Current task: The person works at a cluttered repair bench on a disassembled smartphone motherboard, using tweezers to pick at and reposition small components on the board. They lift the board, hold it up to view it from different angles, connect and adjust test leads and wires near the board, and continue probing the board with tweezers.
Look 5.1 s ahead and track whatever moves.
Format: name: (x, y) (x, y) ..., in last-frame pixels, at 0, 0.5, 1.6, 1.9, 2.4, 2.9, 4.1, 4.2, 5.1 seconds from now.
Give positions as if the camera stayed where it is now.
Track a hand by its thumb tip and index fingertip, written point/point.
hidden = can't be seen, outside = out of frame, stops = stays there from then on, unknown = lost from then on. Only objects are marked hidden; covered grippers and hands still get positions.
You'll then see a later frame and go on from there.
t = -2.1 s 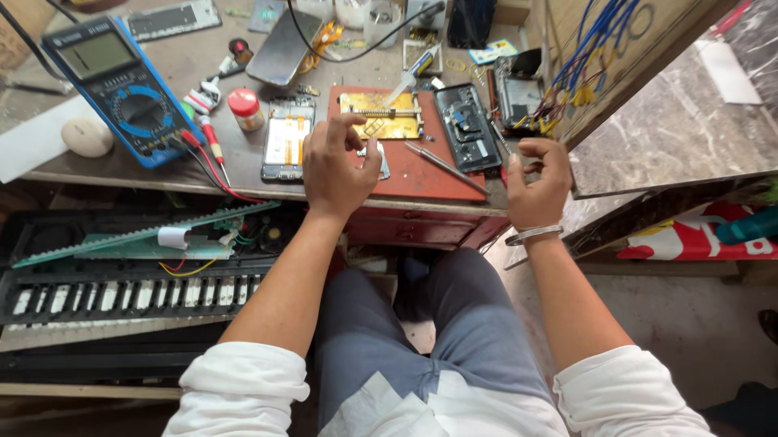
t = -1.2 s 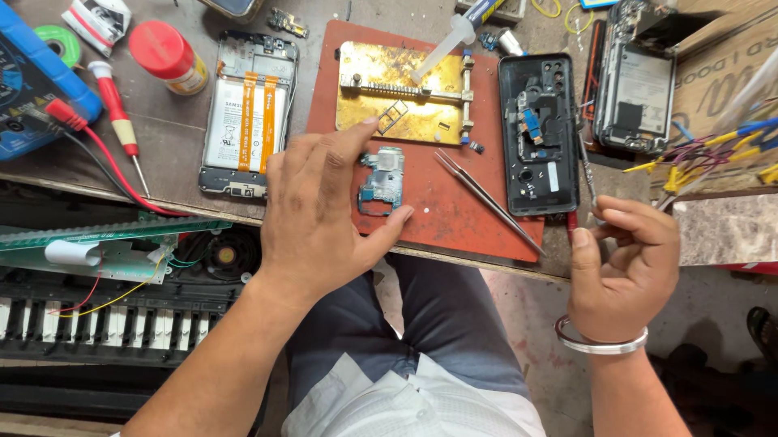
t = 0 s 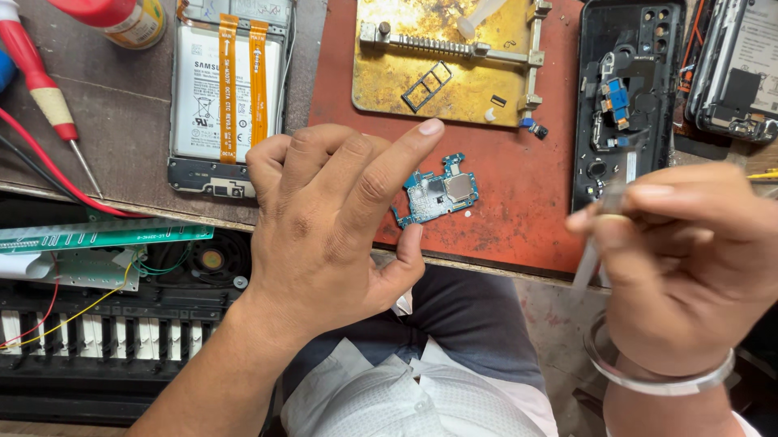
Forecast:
steel tweezers: (604, 225) (599, 275) (559, 277) (559, 278) (561, 279) (555, 274) (551, 274) stops
left hand: (412, 227)/(432, 125) (410, 223)/(431, 126) (409, 222)/(425, 124) (410, 223)/(427, 125) (410, 223)/(427, 125) (409, 222)/(426, 128) (427, 228)/(428, 137) stops
right hand: (609, 219)/(627, 197) (551, 262)/(588, 227) (491, 241)/(496, 220) (490, 240)/(497, 221) (490, 239)/(498, 220) (493, 236)/(509, 218) (490, 237)/(508, 214) stops

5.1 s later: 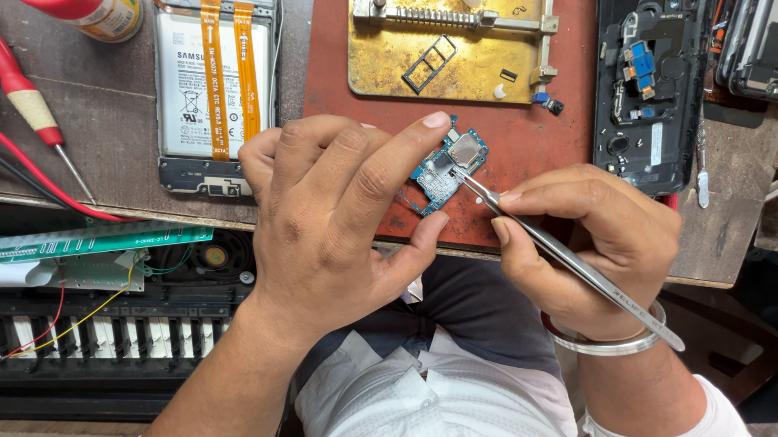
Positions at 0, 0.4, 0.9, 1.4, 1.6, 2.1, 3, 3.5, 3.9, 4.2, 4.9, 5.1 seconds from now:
small blue smartphone motherboard: (446, 168) (448, 168) (447, 168) (449, 168) (449, 167) (449, 168) (442, 163) (436, 143) (440, 150) stops
steel tweezers: (568, 256) (567, 258) (570, 257) (572, 258) (569, 258) (574, 260) (566, 244) (546, 202) (564, 210) (551, 248) (610, 238) (582, 257)
left hand: (437, 214)/(436, 119) (439, 213)/(440, 121) (440, 214)/(440, 123) (440, 214)/(441, 123) (440, 214)/(441, 123) (442, 211)/(441, 122) (445, 211)/(439, 110) (451, 193)/(442, 97) (459, 203)/(463, 105) (457, 217)/(469, 111) (445, 210)/(455, 113) (445, 213)/(460, 121)
right hand: (501, 217)/(517, 195) (498, 218)/(518, 195) (503, 217)/(521, 197) (504, 217)/(520, 195) (503, 217)/(522, 196) (505, 218)/(524, 198) (502, 202)/(515, 186) (499, 171)/(506, 159) (519, 185)/(529, 171) (518, 224)/(532, 215) (554, 219)/(572, 215) (547, 219)/(567, 226)

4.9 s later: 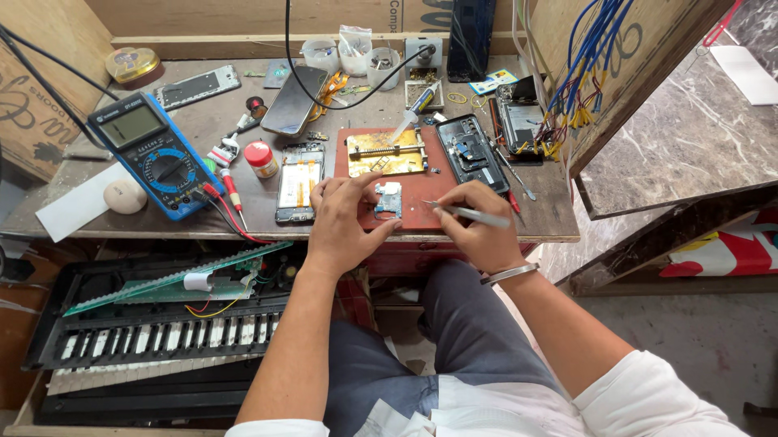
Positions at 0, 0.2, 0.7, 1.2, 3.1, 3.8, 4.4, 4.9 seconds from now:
steel tweezers: (468, 214) (464, 229) (466, 227) (467, 222) (461, 214) (463, 208) (444, 178) (452, 171)
left hand: (395, 226)/(380, 174) (395, 225)/(382, 176) (393, 225)/(383, 177) (396, 219)/(386, 175) (582, 379)/(600, 336) (374, 164)/(367, 147) stops
right hand: (439, 211)/(446, 208) (438, 214)/(448, 215) (443, 206)/(452, 208) (445, 201)/(454, 202) (438, 203)/(448, 201) (439, 195)/(449, 185) (420, 165)/(428, 152) (436, 154)/(428, 152)

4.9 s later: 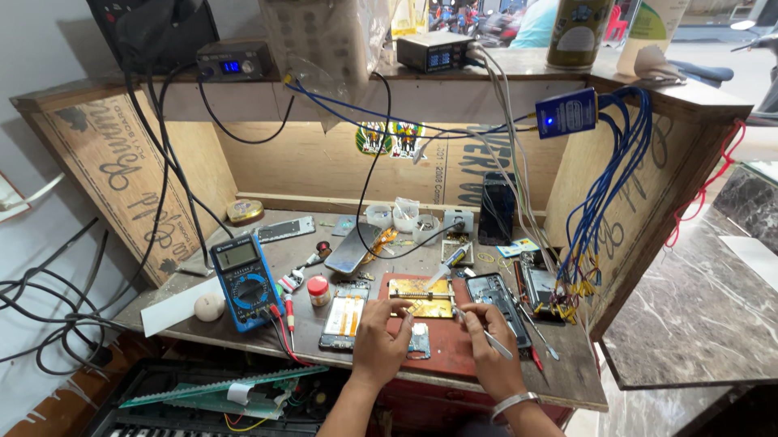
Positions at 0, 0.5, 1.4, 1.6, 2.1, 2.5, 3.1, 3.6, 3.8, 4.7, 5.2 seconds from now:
steel tweezers: (484, 333) (479, 339) (482, 347) (481, 346) (481, 346) (483, 346) (484, 339) (487, 338) (492, 338) (504, 323) (510, 332)
right hand: (469, 315)/(463, 312) (457, 327)/(461, 316) (465, 331)/(462, 320) (465, 331)/(462, 320) (465, 331)/(462, 320) (466, 333)/(463, 322) (464, 330)/(457, 320) (463, 327)/(458, 315) (466, 325)/(461, 317) (485, 319)/(481, 320) (472, 315)/(470, 314)

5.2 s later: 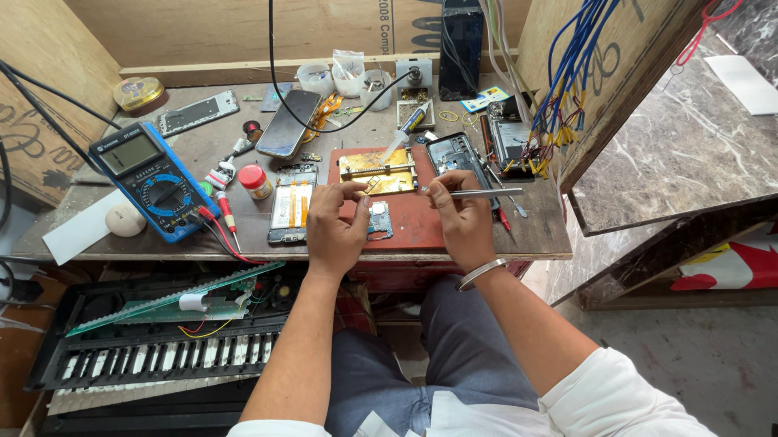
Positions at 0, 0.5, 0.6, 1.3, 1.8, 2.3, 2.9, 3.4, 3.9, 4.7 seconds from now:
small blue smartphone motherboard: (378, 220) (378, 220) (378, 220) (378, 220) (365, 223) (368, 221) (402, 189) (408, 198) stops
steel tweezers: (474, 192) (475, 199) (476, 199) (457, 209) (425, 225) (418, 216) (438, 220) stops
left hand: (369, 193)/(366, 182) (370, 195)/(367, 184) (370, 197)/(368, 185) (395, 234)/(358, 191) (372, 236)/(345, 182) (371, 236)/(346, 183) (411, 211)/(378, 169) (419, 220)/(390, 176) stops
right hand: (432, 179)/(430, 177) (456, 176)/(426, 181) (454, 176)/(426, 184) (446, 203)/(440, 194) (429, 240)/(416, 226) (457, 240)/(429, 223) (544, 204)/(552, 200) (518, 179)/(507, 165) (544, 181)/(545, 178) (543, 186)/(558, 178)

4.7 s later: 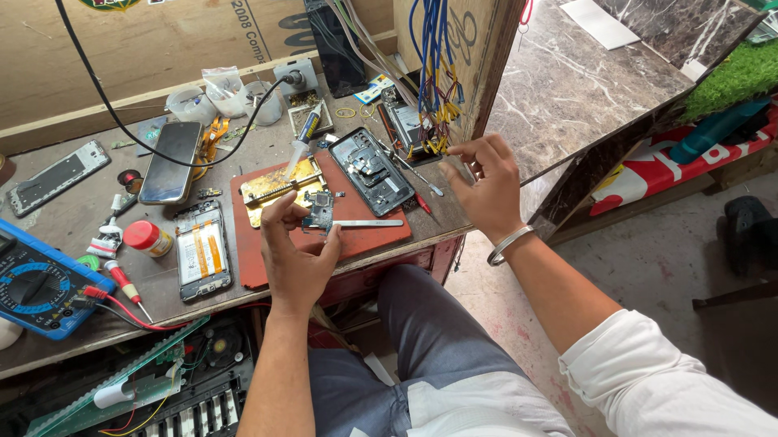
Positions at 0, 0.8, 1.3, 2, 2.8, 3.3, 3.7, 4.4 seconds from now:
blue power lead with yellow connectors: (442, 143) (428, 149) (439, 185) (493, 192) (513, 152) (519, 147) (513, 168) (537, 171)
left hand: (336, 228)/(292, 195) (335, 228)/(292, 194) (336, 227)/(292, 193) (335, 228)/(292, 193) (335, 229)/(289, 193) (332, 228)/(282, 196) (329, 228)/(279, 196) (328, 229)/(275, 197)
right hand: (443, 165)/(454, 154) (428, 160)/(438, 152) (432, 191)/(447, 182) (475, 207)/(508, 181) (523, 161)/(544, 127) (527, 161)/(568, 113) (518, 183)/(560, 135) (520, 189)/(567, 140)

